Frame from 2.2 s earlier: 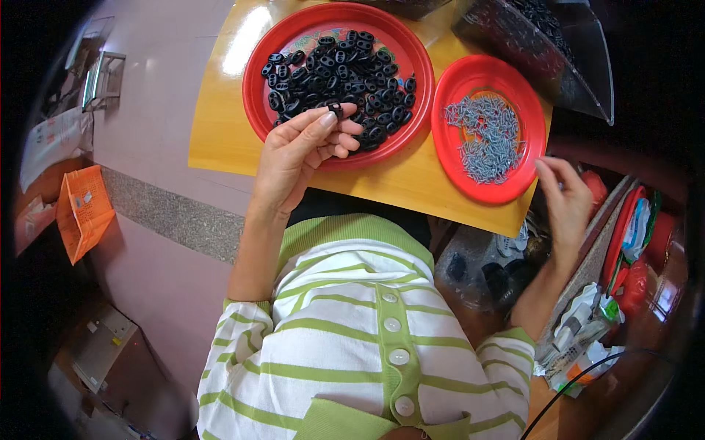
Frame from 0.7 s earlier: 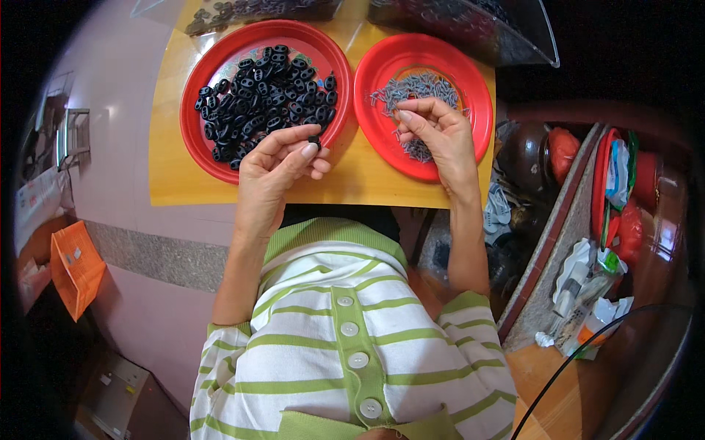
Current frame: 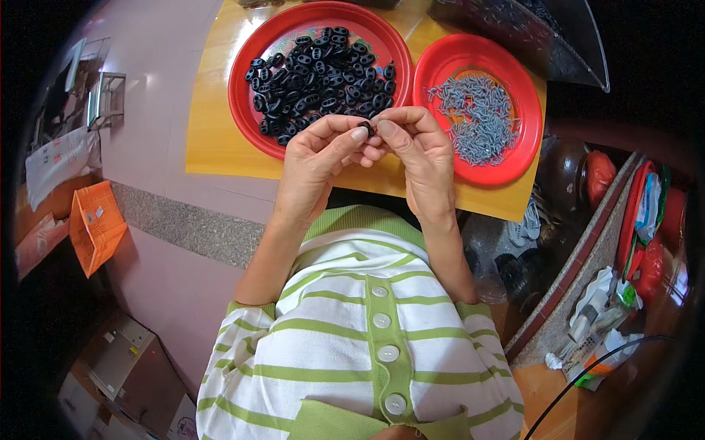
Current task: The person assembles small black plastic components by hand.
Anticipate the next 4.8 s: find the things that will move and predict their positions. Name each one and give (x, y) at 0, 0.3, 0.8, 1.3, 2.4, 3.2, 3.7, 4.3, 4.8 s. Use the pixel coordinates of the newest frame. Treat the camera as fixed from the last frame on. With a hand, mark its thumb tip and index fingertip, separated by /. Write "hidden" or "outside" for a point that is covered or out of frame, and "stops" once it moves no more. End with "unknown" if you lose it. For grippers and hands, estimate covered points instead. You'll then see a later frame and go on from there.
small black plastic plunger: (365, 128) (360, 128) (357, 126) (350, 129) (334, 128) (334, 138) (319, 123) (331, 117) (332, 117)
small metal spring: (373, 121) (366, 124) (363, 124) (356, 126) (344, 129) (344, 138) (328, 122) (342, 118) (343, 118)
black oval cord-lock housing: hidden hidden hidden hidden hidden (331, 104) (344, 114) (360, 114) (366, 111)
left hand: (357, 129)/(366, 122) (353, 129)/(360, 123) (351, 127)/(359, 121) (344, 132)/(351, 128) (332, 132)/(336, 124) (332, 144)/(334, 135) (319, 129)/(317, 118) (329, 121)/(334, 112) (331, 119)/(336, 111)
right hand: (386, 123)/(386, 118) (380, 126)/(375, 117) (375, 124)/(373, 119) (367, 129)/(364, 119) (375, 102)/(371, 91) (337, 106)/(340, 96) (355, 121)/(353, 102) (370, 119)/(370, 99) (372, 117)/(372, 97)

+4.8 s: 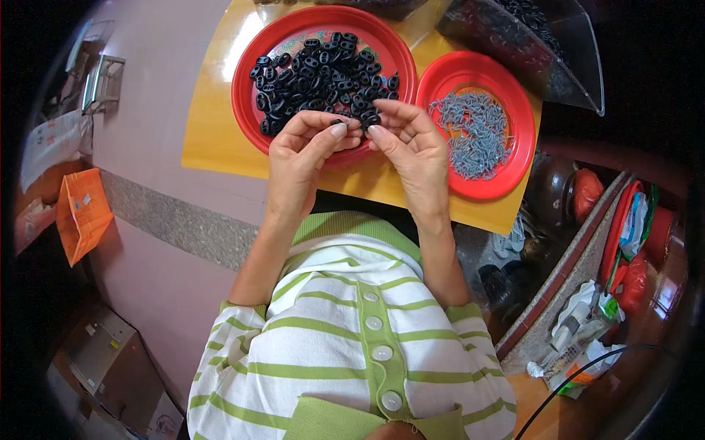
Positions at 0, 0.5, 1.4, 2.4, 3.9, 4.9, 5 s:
small black plastic plunger: (337, 123) (338, 125) (342, 129) (346, 127) (350, 133) hidden hidden
black oval cord-lock housing: (370, 120) (361, 127) (357, 130) (356, 126) (356, 134) hidden hidden
left hand: (336, 125)/(341, 118) (340, 130)/(342, 123) (343, 135)/(346, 130) (338, 130)/(349, 124) (344, 139)/(347, 118) (320, 120)/(321, 111) (324, 118)/(322, 110)
right hand: (376, 127)/(378, 107) (375, 133)/(371, 113) (370, 135)/(367, 117) (370, 133)/(365, 118) (356, 153)/(364, 133) (576, 48)/(582, 42) (565, 53)/(573, 43)

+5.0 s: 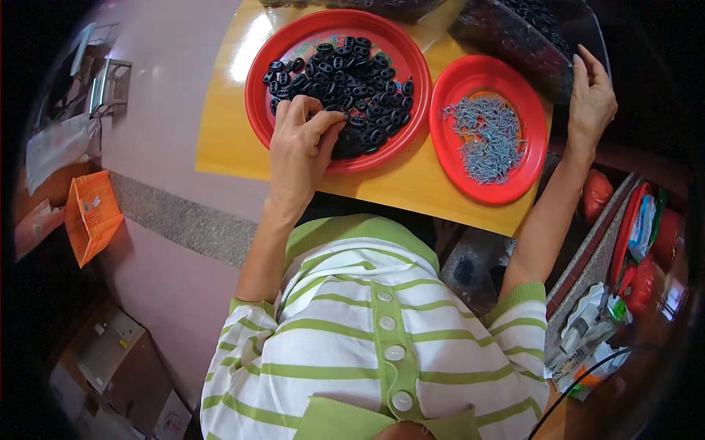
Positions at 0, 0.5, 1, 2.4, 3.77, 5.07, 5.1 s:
small black plastic plunger: hidden hidden hidden (365, 144) (388, 132) (343, 165) (342, 165)
small metal spring: hidden hidden hidden (451, 118) (397, 130) (352, 165) (351, 165)
left hand: (339, 124)/(337, 116) (355, 119)/(354, 109) (357, 120)/(357, 111) (356, 152)/(360, 138) (380, 133)/(392, 130) (335, 167)/(345, 161) (335, 167)/(345, 161)
right hand: (576, 58)/(583, 48) (475, 130)/(476, 123) (453, 121)/(460, 118) (456, 131)/(454, 121) (408, 134)/(404, 125) (345, 115)/(346, 100) (343, 115)/(345, 101)

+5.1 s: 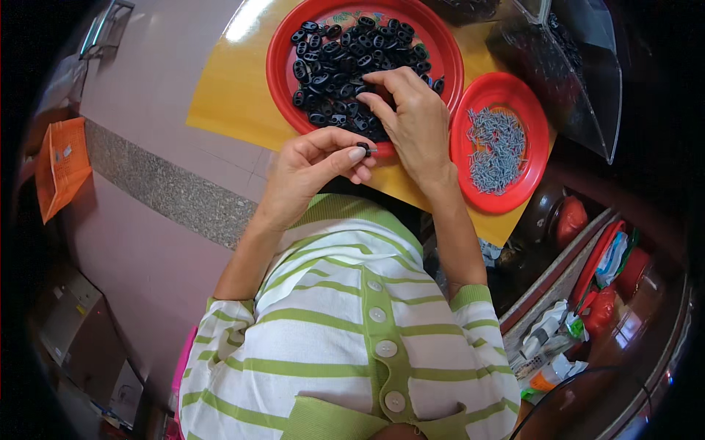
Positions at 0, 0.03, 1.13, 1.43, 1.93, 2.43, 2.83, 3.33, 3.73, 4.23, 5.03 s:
small black plastic plunger: (363, 148) (363, 148) (383, 131) (391, 134) (393, 136) (393, 133) (394, 133) (401, 130) (409, 126) (409, 170) (391, 149)
small metal spring: (373, 151) (373, 150) (394, 134) (400, 138) (401, 140) hidden hidden hidden hidden hidden hidden
black oval cord-lock housing: hidden hidden (407, 133) (414, 136) (412, 137) (408, 133) (404, 134) (407, 130) (414, 128) (413, 171) (395, 150)
left hand: (356, 149)/(366, 145) (356, 149)/(366, 145) (379, 134)/(389, 128) (387, 136)/(397, 133) (390, 140)/(397, 134) (391, 137)/(395, 128) (390, 138)/(396, 131) (395, 134)/(403, 128) (396, 124)/(403, 120) (402, 179)/(417, 155) (381, 153)/(387, 145)
right hand: (372, 96)/(377, 82) (369, 96)/(376, 82) (413, 142)/(415, 119) (422, 148)/(422, 125) (422, 147)/(421, 126) (416, 145)/(418, 124) (413, 146)/(411, 129) (414, 139)/(415, 125) (405, 143)/(428, 116) (408, 187)/(418, 168) (388, 162)/(396, 147)

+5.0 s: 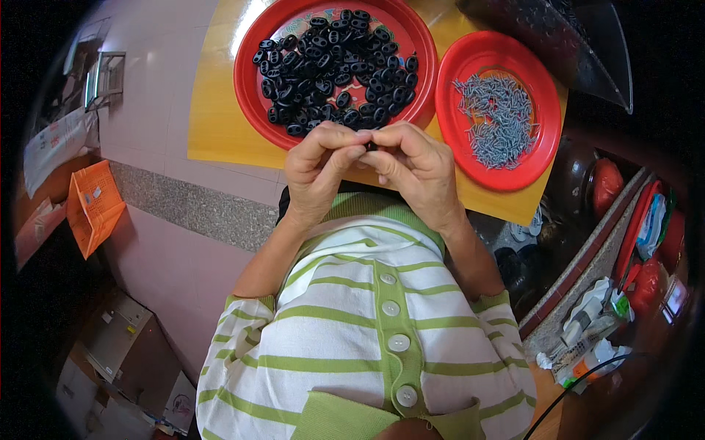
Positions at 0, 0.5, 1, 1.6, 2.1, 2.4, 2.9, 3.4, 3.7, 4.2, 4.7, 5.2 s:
small black plastic plunger: hidden hidden hidden hidden (382, 177) (379, 158) (363, 171) (385, 166) (391, 161) (400, 139) (396, 127) (393, 126)
small metal spring: hidden hidden hidden hidden hidden (474, 128) (382, 165) (404, 174) (405, 160) (408, 139) (403, 126) (401, 126)
left hand: (359, 151)/(361, 142) (308, 110)/(310, 96) (331, 93)/(320, 82) (343, 101)/(340, 92) (366, 169)/(379, 172) (361, 147)/(379, 153) (355, 182)/(359, 142) (380, 176)/(386, 150) (380, 162)/(388, 151) (390, 142)/(396, 133) (385, 130)/(391, 122) (386, 130)/(392, 121)
right hand: (368, 159)/(373, 142) (532, 44)/(546, 33) (593, 58)/(609, 53) (463, 96)/(469, 92) (473, 109)/(479, 103) (480, 145)/(478, 140) (398, 179)/(394, 165) (414, 189)/(412, 175) (418, 166)/(416, 153) (420, 145)/(417, 133) (415, 134)/(414, 120) (412, 132)/(411, 119)

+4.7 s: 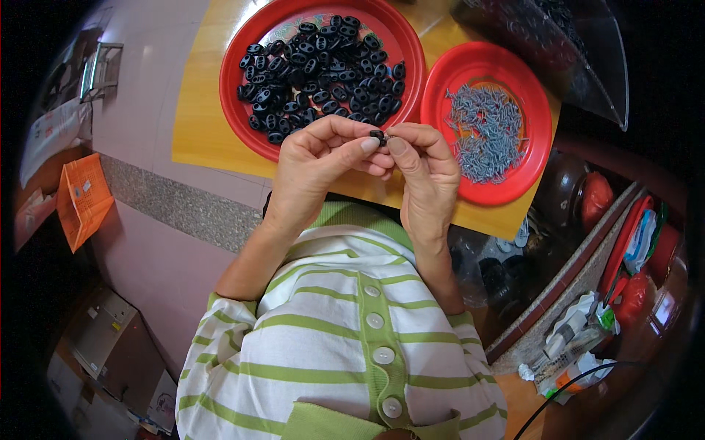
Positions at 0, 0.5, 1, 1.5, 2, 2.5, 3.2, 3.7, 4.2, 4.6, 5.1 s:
small black plastic plunger: (378, 137) (374, 136) (357, 159) (340, 168) (354, 187) (332, 171) (328, 141) (331, 141) (334, 146) (338, 146) (351, 140)
small metal spring: (386, 136) (383, 137) (365, 160) (353, 172) (364, 191) (343, 175) (342, 143) (343, 144) (345, 148) (346, 147) hidden
black oval cord-lock housing: hidden hidden hidden hidden (339, 91) (343, 106) (363, 138) (364, 144) (358, 147) (354, 145) (358, 140)
left hand: (366, 141)/(374, 132) (366, 140)/(374, 131) (348, 161)/(357, 155) (337, 172)/(343, 166) (352, 191)/(354, 187) (330, 176)/(334, 171) (328, 147)/(331, 135) (331, 146)/(334, 141) (336, 150)/(337, 146) (337, 150)/(341, 145) (343, 147)/(350, 138)
right hand: (397, 146)/(397, 130) (394, 143)/(394, 130) (374, 164)/(374, 153) (367, 175)/(363, 154) (348, 97)/(352, 86) (346, 115)/(348, 100) (370, 144)/(365, 128) (374, 152)/(369, 128) (371, 152)/(365, 130) stops

